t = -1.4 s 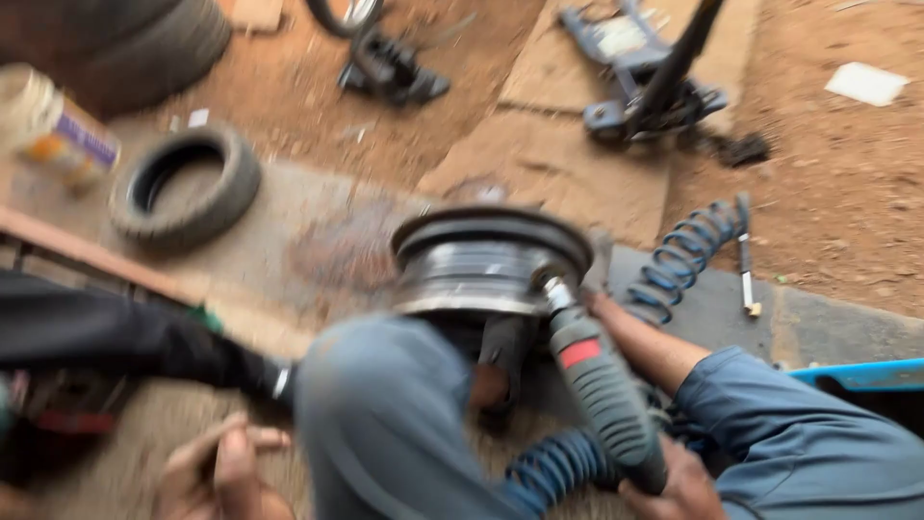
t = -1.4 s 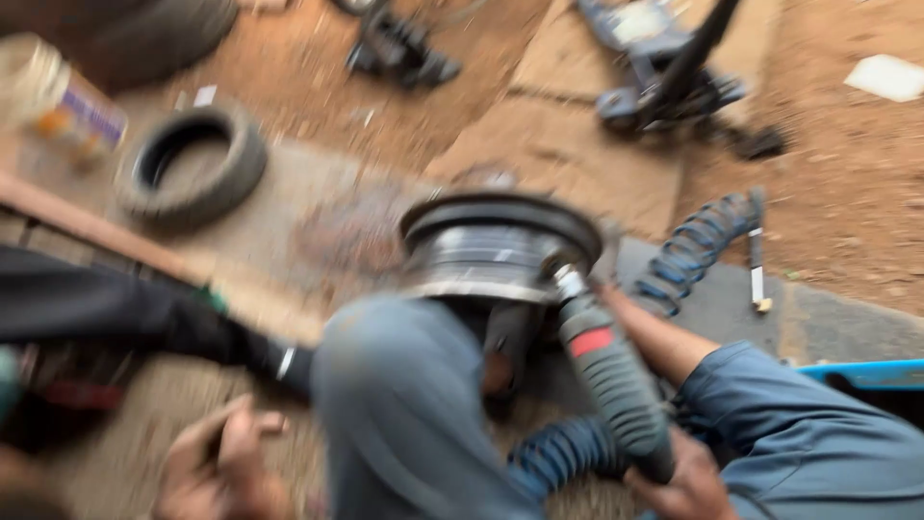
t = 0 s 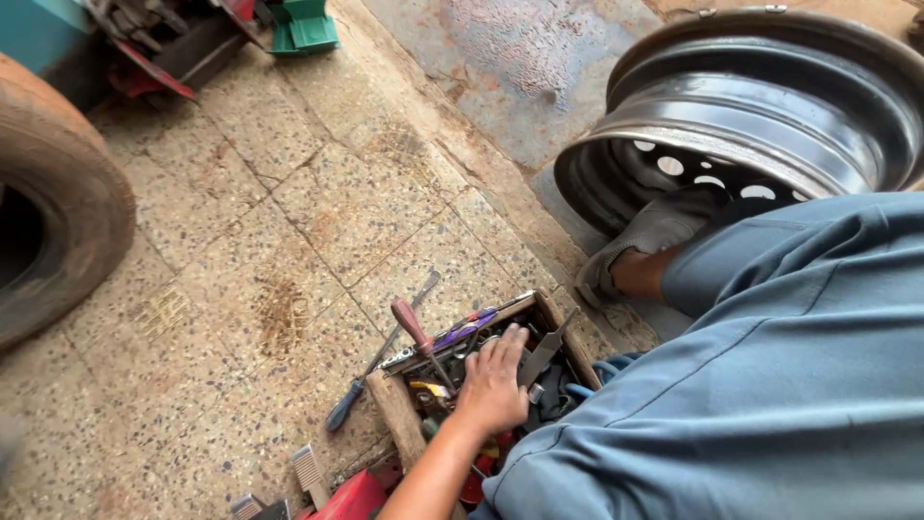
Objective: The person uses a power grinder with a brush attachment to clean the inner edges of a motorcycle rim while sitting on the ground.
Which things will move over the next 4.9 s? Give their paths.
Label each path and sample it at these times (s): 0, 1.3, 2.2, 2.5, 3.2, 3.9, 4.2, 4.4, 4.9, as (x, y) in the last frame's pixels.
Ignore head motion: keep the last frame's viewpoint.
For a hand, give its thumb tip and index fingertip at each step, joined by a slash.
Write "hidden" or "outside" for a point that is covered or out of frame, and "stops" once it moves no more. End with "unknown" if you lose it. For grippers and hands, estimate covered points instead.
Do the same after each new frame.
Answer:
grey-green power drill with wire brush: hidden hidden (914, 381) (831, 418) (781, 407) (822, 404) (776, 372) (825, 406) (795, 377)
left hand: (523, 389)/(521, 333) (484, 443)/(484, 428) outside/(921, 309) outside (899, 296)/(890, 316) (900, 308)/(886, 323) (831, 252)/(828, 288) (885, 300)/(867, 327) (852, 275)/(839, 298)

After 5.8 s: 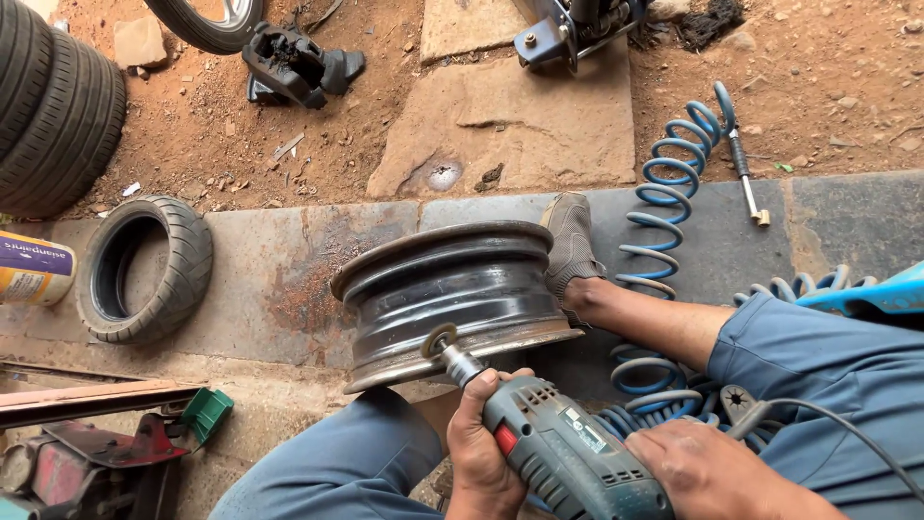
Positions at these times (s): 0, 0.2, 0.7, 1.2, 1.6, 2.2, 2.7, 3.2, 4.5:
grey-green power drill with wire brush: (553, 443) (550, 444) (591, 443) (593, 440) (540, 444) (556, 441) (560, 441) (609, 442) (520, 447)
left hand: (486, 374)/(513, 377) (483, 373)/(511, 377) (522, 370)/(548, 376) (524, 369)/(550, 374) (470, 377)/(500, 378) (487, 371)/(515, 375) (486, 375)/(514, 377) (531, 372)/(562, 375) (439, 387)/(469, 390)
right hand: (654, 473)/(638, 454) (654, 473)/(634, 453) (692, 486)/(671, 458) (699, 486)/(679, 461) (646, 473)/(637, 457) (660, 476)/(645, 456) (661, 472)/(643, 450) (716, 477)/(691, 444) (630, 466)/(614, 447)

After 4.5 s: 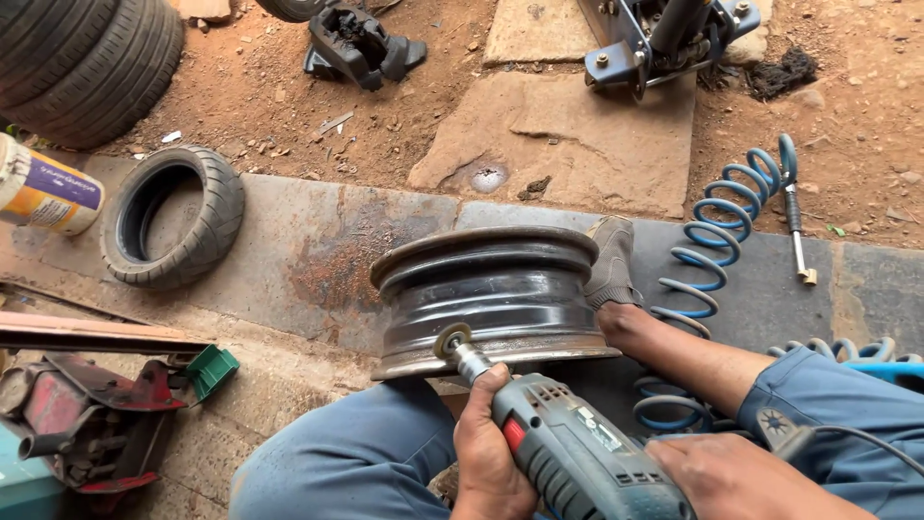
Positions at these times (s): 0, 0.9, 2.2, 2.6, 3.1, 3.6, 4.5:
grey-green power drill with wire brush: (564, 442) (655, 465) (646, 474) (575, 482) (633, 481) (619, 479) (623, 474)
left hand: (500, 369)/(526, 378) (602, 376)/(624, 388) (591, 379)/(617, 394) (523, 391)/(548, 399) (581, 384)/(612, 398) (568, 376)/(592, 390) (578, 375)/(607, 387)
right hand: (670, 479)/(652, 459) (592, 336)/(593, 335) (601, 337)/(605, 340) (599, 338)/(596, 337) (596, 340)/(590, 334) (591, 340)/(585, 330) (587, 343)/(579, 327)

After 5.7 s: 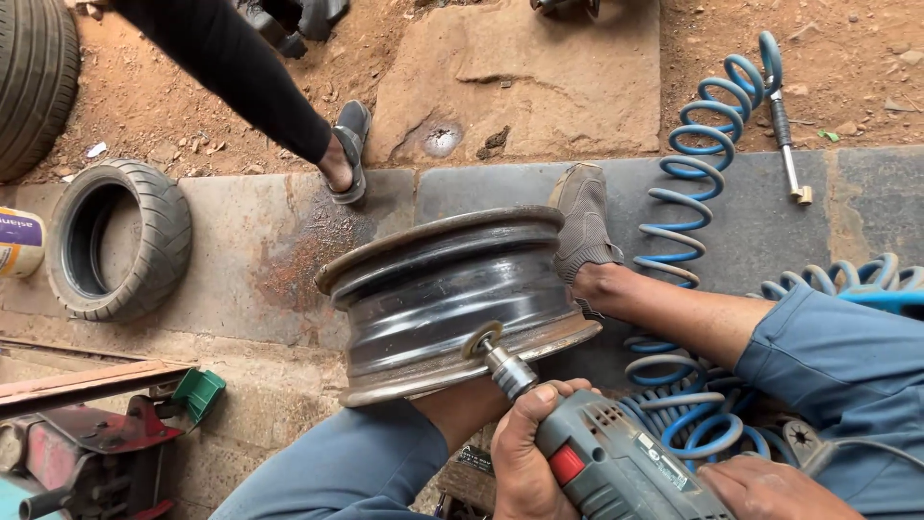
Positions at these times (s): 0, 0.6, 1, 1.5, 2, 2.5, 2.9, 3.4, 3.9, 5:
grey-green power drill with wire brush: (606, 456) (622, 459) (583, 461) (565, 464) (588, 467) (589, 468) (592, 469) (631, 451) (659, 457) (705, 449)
left hand: (542, 388)/(579, 386) (563, 389)/(597, 389) (522, 396)/(556, 395) (512, 397)/(538, 396) (530, 400)/(553, 400) (529, 401)/(557, 399) (522, 405)/(553, 404) (550, 391)/(584, 389) (571, 393)/(597, 387) (615, 373)/(649, 374)
right hand: (718, 502)/(697, 467) (729, 508)/(705, 467) (689, 502)/(670, 468) (663, 508)/(644, 477) (679, 510)/(656, 464) (688, 511)/(658, 471) (691, 512)/(673, 481) (769, 508)/(747, 471) (599, 311)/(586, 292) (590, 297)/(588, 290)

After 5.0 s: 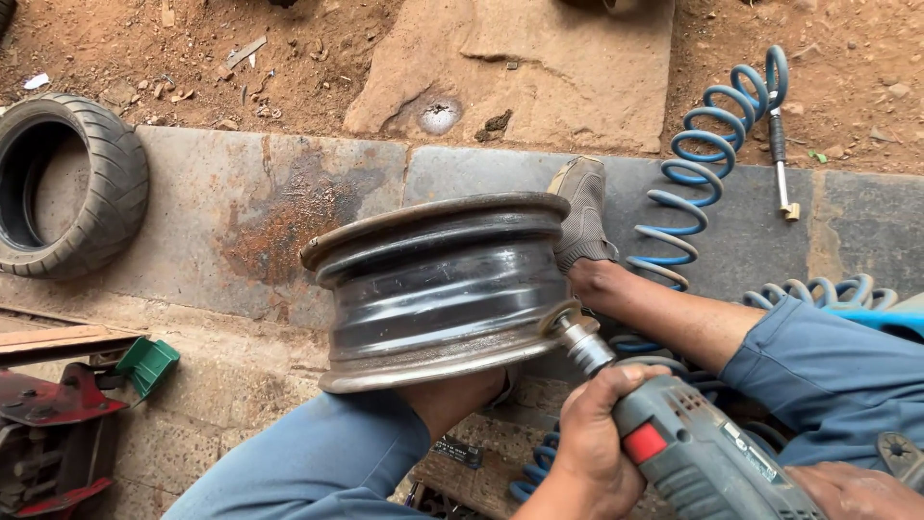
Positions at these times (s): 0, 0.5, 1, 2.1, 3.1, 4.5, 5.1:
grey-green power drill with wire brush: (693, 448) (664, 444) (661, 445) (653, 450) (651, 447) (670, 447) (682, 442)
left hand: (630, 371)/(661, 373) (602, 368)/(623, 369) (598, 375)/(620, 372) (588, 382)/(615, 376) (586, 379)/(614, 375) (603, 379)/(630, 376) (591, 372)/(628, 375)
right hand: (575, 291)/(573, 283) (752, 516)/(718, 464) (762, 502)/(727, 448) (759, 510)/(723, 460) (761, 491)/(726, 442) (773, 492)/(733, 450) (810, 509)/(769, 450)

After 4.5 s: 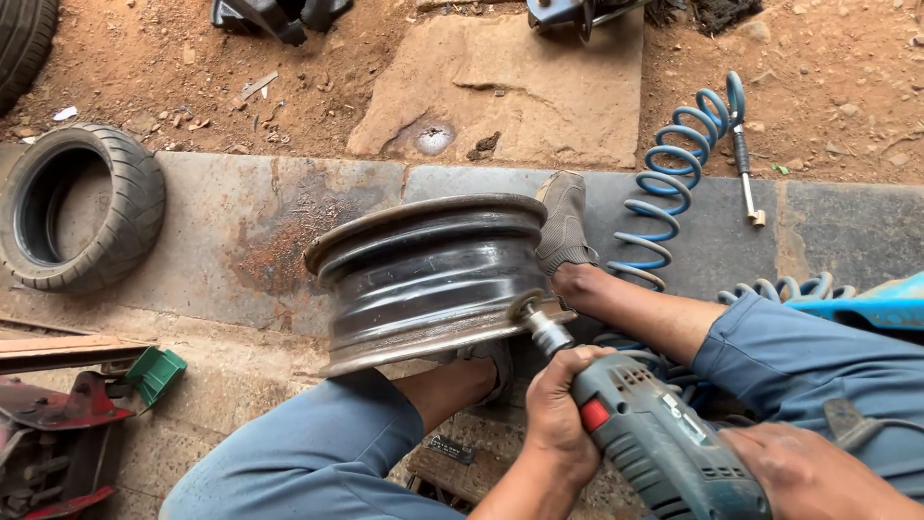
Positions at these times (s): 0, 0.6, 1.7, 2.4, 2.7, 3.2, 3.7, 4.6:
grey-green power drill with wire brush: (645, 425) (657, 420) (629, 449) (652, 442) (609, 456) (634, 458) (548, 467) (661, 443)
left hand: (581, 352)/(605, 353) (568, 341)/(603, 348) (552, 360)/(582, 367) (590, 345)/(618, 358) (544, 375)/(572, 382) (568, 373)/(602, 391) (482, 397)/(510, 393) (603, 350)/(629, 361)
right hand: (744, 472)/(708, 435) (780, 489)/(743, 439) (564, 315)/(555, 294) (565, 313)/(557, 296) (569, 312)/(561, 297) (574, 317)/(567, 305) (573, 316)/(568, 307) (565, 309)/(561, 301)

